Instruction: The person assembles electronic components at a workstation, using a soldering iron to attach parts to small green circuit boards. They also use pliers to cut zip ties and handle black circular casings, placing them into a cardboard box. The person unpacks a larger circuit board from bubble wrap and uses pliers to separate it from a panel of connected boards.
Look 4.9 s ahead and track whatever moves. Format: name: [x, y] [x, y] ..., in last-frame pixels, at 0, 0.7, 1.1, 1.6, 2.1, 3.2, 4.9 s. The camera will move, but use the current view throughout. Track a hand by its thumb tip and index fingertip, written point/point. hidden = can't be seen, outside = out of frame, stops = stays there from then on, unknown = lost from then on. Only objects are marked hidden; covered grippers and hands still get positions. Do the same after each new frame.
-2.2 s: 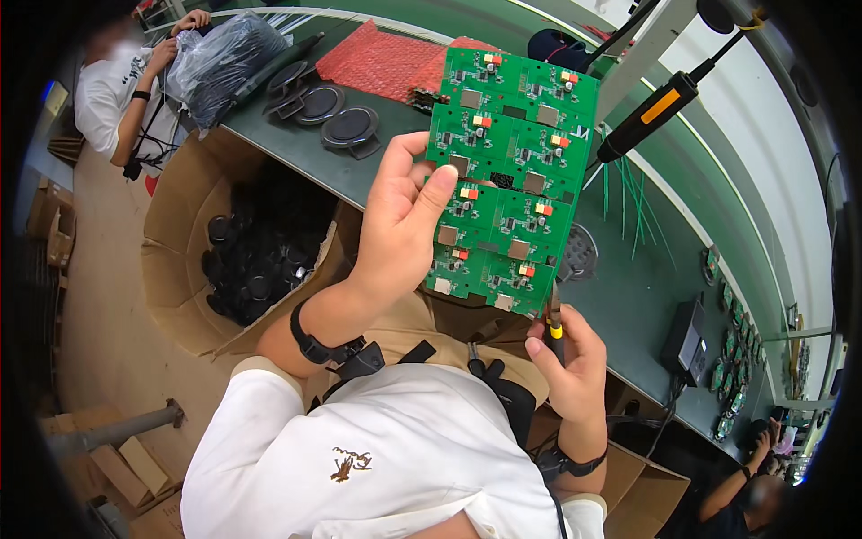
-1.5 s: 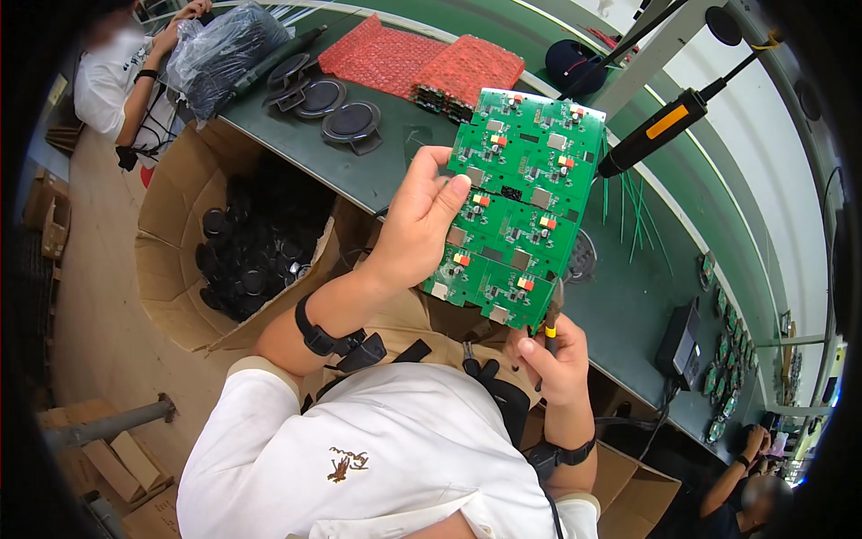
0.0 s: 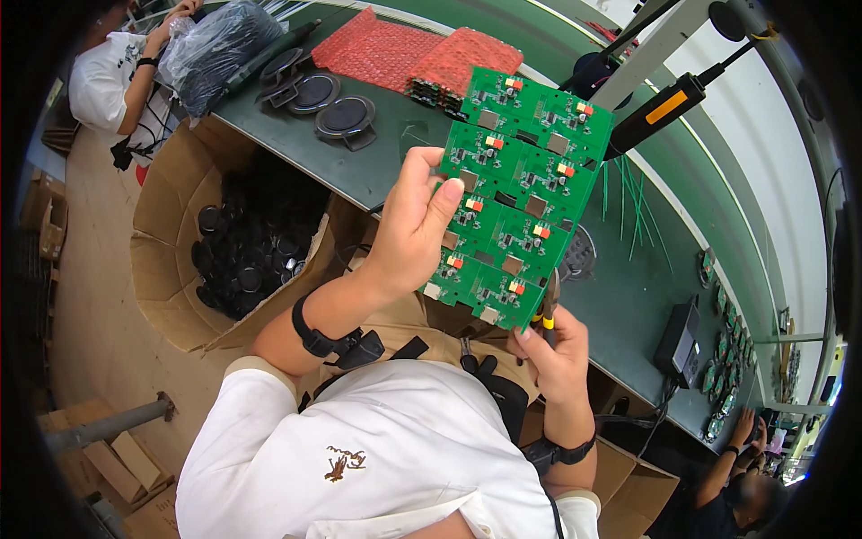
yellow-handled cutting pliers: [547, 314] [539, 318] [536, 315] [561, 279] [608, 301] [578, 293] [561, 324]
green circuit board panel section: [528, 141] [500, 120] [495, 128] [514, 131] [600, 145] [544, 199] [542, 224]
green circuit board panel section: [493, 263] [480, 241] [479, 249] [484, 261] [434, 190] [375, 58] [375, 58]
thin green board edge strip: [575, 226] [562, 195] [555, 208] [570, 214] [634, 249] [577, 274] [570, 283]
left hand: [458, 182]/[462, 167] [438, 160]/[440, 143] [437, 166]/[445, 150] [445, 173]/[449, 149] [399, 122]/[410, 115] [500, 158]/[501, 159] [499, 168]/[516, 175]
right hand: [517, 328]/[515, 308] [513, 338]/[513, 314] [506, 335]/[508, 307] [530, 299]/[529, 273] [578, 316]/[577, 296] [546, 310]/[552, 282] [528, 344]/[520, 320]

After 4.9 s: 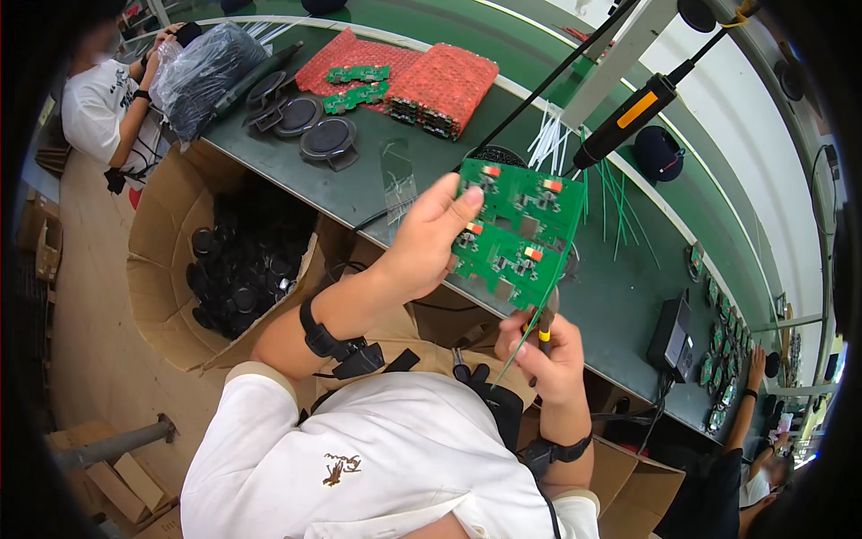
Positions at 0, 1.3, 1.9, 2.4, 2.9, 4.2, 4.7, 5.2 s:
yellow-handled cutting pliers: [545, 327] [575, 294] [636, 216] [687, 172] [677, 258] [620, 362] [621, 361] [627, 378]
green circuit board panel section: [519, 232] [516, 253] [430, 58] [420, 73] [427, 69] stops
thin green board edge strip: [552, 287] [551, 311] [609, 230] hidden hidden hidden hidden hidden
round navy speaker casing: [659, 154] [659, 154] [659, 154] [703, 176] [812, 237] [713, 368] [731, 365] [727, 350]
white zip tie tail: hidden hidden hidden hidden [720, 216] [675, 354] [682, 355] [694, 223]
left hand: [474, 180]/[492, 186] [490, 218]/[505, 202] [413, 38]/[406, 43] [398, 58]/[373, 63] [531, 120]/[544, 107] [615, 359]/[643, 339] [649, 345]/[643, 339] [657, 245]/[648, 255]
right hand: [513, 349]/[505, 326] [545, 308]/[545, 291] [628, 225]/[639, 227] [678, 185]/[691, 179] [662, 275]/[684, 255] [609, 365]/[622, 350] [607, 360]/[622, 349] [606, 372]/[633, 355]

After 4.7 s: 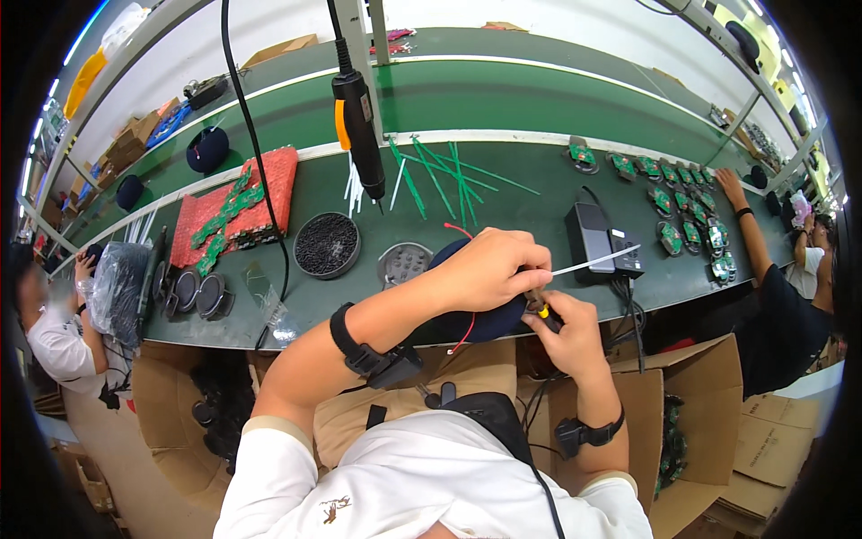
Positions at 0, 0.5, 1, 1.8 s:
yellow-handled cutting pliers: [541, 309] [545, 325] [514, 296] [523, 92]
round navy speaker casing: [477, 294] [458, 291] [433, 265] [498, 104]
white zip tie tail: [593, 261] [492, 141] [414, 164] [389, 184]
left hand: [545, 280]/[538, 277] [468, 193]/[472, 207] [398, 207]/[397, 208] [401, 226]/[402, 214]
right hand: [526, 317]/[535, 297] [522, 333]/[533, 301] [507, 317]/[507, 280] [517, 106]/[528, 87]

